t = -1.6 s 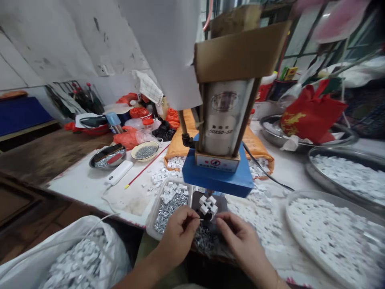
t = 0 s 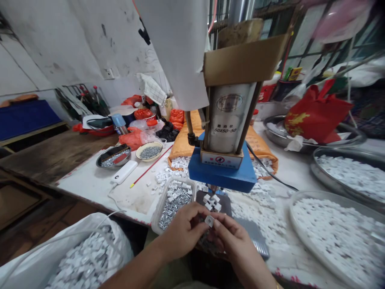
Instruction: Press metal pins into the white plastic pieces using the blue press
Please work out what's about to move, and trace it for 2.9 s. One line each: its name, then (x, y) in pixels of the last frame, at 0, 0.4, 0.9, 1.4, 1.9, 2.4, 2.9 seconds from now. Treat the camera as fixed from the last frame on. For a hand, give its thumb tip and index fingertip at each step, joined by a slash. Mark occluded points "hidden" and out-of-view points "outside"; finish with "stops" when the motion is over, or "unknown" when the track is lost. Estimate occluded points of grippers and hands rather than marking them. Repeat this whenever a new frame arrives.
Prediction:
white plastic block cluster: (212, 201) (212, 201) (212, 203) (215, 206) (216, 206) (216, 207) (212, 229)
left hand: (205, 225)/(211, 218) (209, 219)/(217, 220) (207, 196)/(210, 197) (210, 199)/(215, 201) (209, 205)/(215, 208) (211, 206)/(211, 210) (208, 217)/(207, 220)
right hand: (211, 220)/(205, 216) (217, 218)/(213, 214) (210, 210)/(211, 196) (211, 211)/(211, 196) (242, 249)/(244, 236) (224, 221)/(225, 203) (218, 236)/(213, 221)

